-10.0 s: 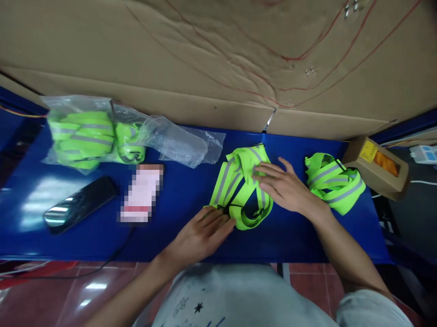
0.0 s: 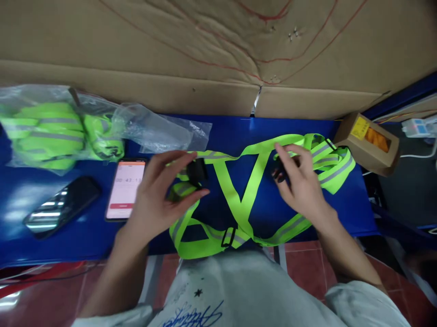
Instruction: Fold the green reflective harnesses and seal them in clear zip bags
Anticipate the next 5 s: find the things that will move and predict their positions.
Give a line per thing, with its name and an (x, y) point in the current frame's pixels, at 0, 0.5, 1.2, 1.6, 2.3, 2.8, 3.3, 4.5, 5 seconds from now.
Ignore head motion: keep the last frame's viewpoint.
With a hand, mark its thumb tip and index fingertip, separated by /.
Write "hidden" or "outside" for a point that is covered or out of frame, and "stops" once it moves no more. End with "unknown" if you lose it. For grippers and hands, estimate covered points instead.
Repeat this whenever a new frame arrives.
green reflective harness: (240, 202) (242, 203) (246, 201) (245, 202) (243, 198) (242, 194) (261, 173) (232, 176) (252, 147)
left hand: (207, 191)/(197, 154) (249, 196)/(244, 165) (244, 185)/(242, 159) (249, 182)/(247, 153) (260, 131)/(256, 114) (253, 160)/(260, 132) (259, 216)/(256, 95) (229, 109)/(215, 90) (268, 176)/(255, 97)
right hand: (280, 175)/(276, 144) (266, 177)/(259, 143) (275, 170)/(272, 133) (267, 170)/(262, 131) (253, 147)/(242, 140) (246, 179)/(247, 172) (291, 48)/(275, 72) (268, 182)/(230, 111) (274, 109)/(270, 119)

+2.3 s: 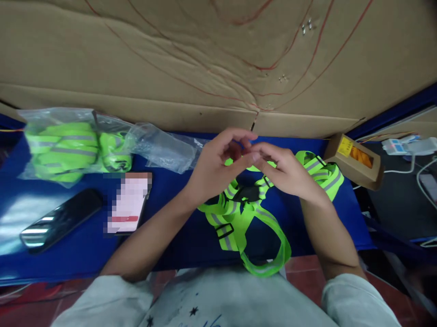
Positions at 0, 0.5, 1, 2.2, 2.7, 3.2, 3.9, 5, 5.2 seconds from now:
green reflective harness: (244, 209) (243, 205) (261, 187) (237, 188) (252, 165) (255, 165) (247, 171) (238, 169) (249, 167)
left hand: (259, 152)/(255, 139) (253, 175)/(258, 152) (260, 218)/(256, 128) (236, 139)/(225, 124) (266, 189)/(254, 128) (267, 185)/(269, 165) (258, 187)/(255, 175) (256, 186)/(259, 181) (257, 194)/(259, 194)
right hand: (253, 164)/(243, 158) (246, 192)/(247, 185) (279, 100)/(269, 113) (266, 193)/(236, 137) (269, 138)/(266, 143) (263, 144)/(249, 140) (250, 133)/(252, 140) (240, 146)/(247, 153) (263, 134)/(264, 148)

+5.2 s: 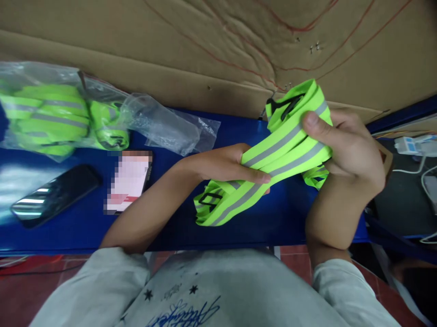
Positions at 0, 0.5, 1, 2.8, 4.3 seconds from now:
green reflective harness: (268, 154) (240, 172) (228, 139) (213, 90) (240, 168)
left hand: (274, 185)/(273, 185) (265, 169)/(263, 158) (254, 122)/(253, 121) (236, 108)/(238, 110) (263, 181)/(265, 167)
right hand: (295, 114)/(287, 133) (255, 135)/(243, 129) (233, 156)/(234, 142) unknown

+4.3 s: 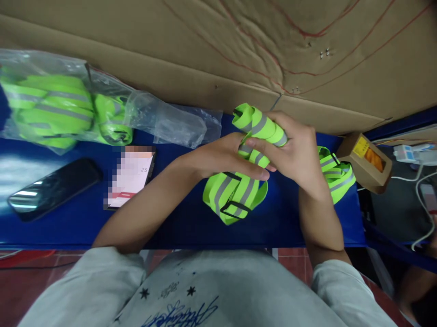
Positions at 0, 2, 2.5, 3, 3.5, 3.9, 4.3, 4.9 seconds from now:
green reflective harness: (247, 168) (285, 136) (268, 121) (261, 113) (237, 119) (240, 157) (271, 156) (280, 154)
clear zip bag: (195, 126) (195, 126) (195, 126) (195, 126) (195, 126) (195, 126) (210, 146) (235, 206)
clear zip bag: (167, 120) (167, 120) (167, 120) (167, 120) (167, 120) (167, 120) (185, 129) (220, 167)
left hand: (271, 183)/(273, 169) (276, 161)/(259, 141) (257, 122)/(245, 123) (278, 158)/(273, 96) (252, 128)/(227, 107) (211, 139)/(204, 120) (201, 150)/(195, 145) (230, 233)/(262, 199)
right hand: (247, 141)/(252, 122) (299, 98)/(260, 112) unknown

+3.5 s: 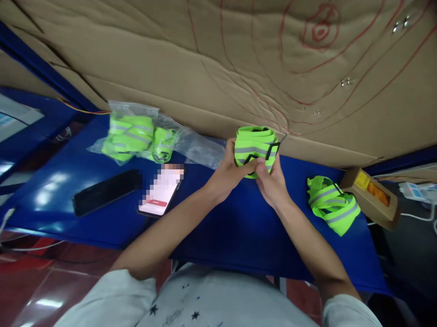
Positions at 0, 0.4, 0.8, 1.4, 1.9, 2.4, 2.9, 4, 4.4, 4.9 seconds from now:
green reflective harness: (255, 150) (253, 178) (278, 180) (286, 178) (278, 193) (278, 203) (272, 204) (257, 192) (249, 233) (256, 221)
clear zip bag: (210, 153) (210, 153) (228, 168) (242, 222) (247, 193) (245, 195) (244, 197) (256, 194) (246, 231) (256, 221)
clear zip bag: (195, 146) (195, 146) (211, 154) (229, 186) (218, 179) stops
left hand: (267, 156)/(248, 142) (234, 162)/(228, 149) (221, 170)/(217, 166) (239, 251)/(271, 217) (263, 211)/(263, 173) (262, 214)/(268, 183) (265, 213)/(272, 190) (275, 213)/(297, 184) (272, 214)/(269, 200) (255, 202)/(250, 197)
right hand: (262, 161)/(258, 146) (250, 188)/(261, 179) (274, 188)/(283, 182) (288, 183)/(286, 179) (284, 196)/(274, 187) (282, 201)/(272, 203) (272, 203)/(273, 199) (272, 216)/(267, 188) (265, 217)/(253, 208) (280, 217)/(278, 215)

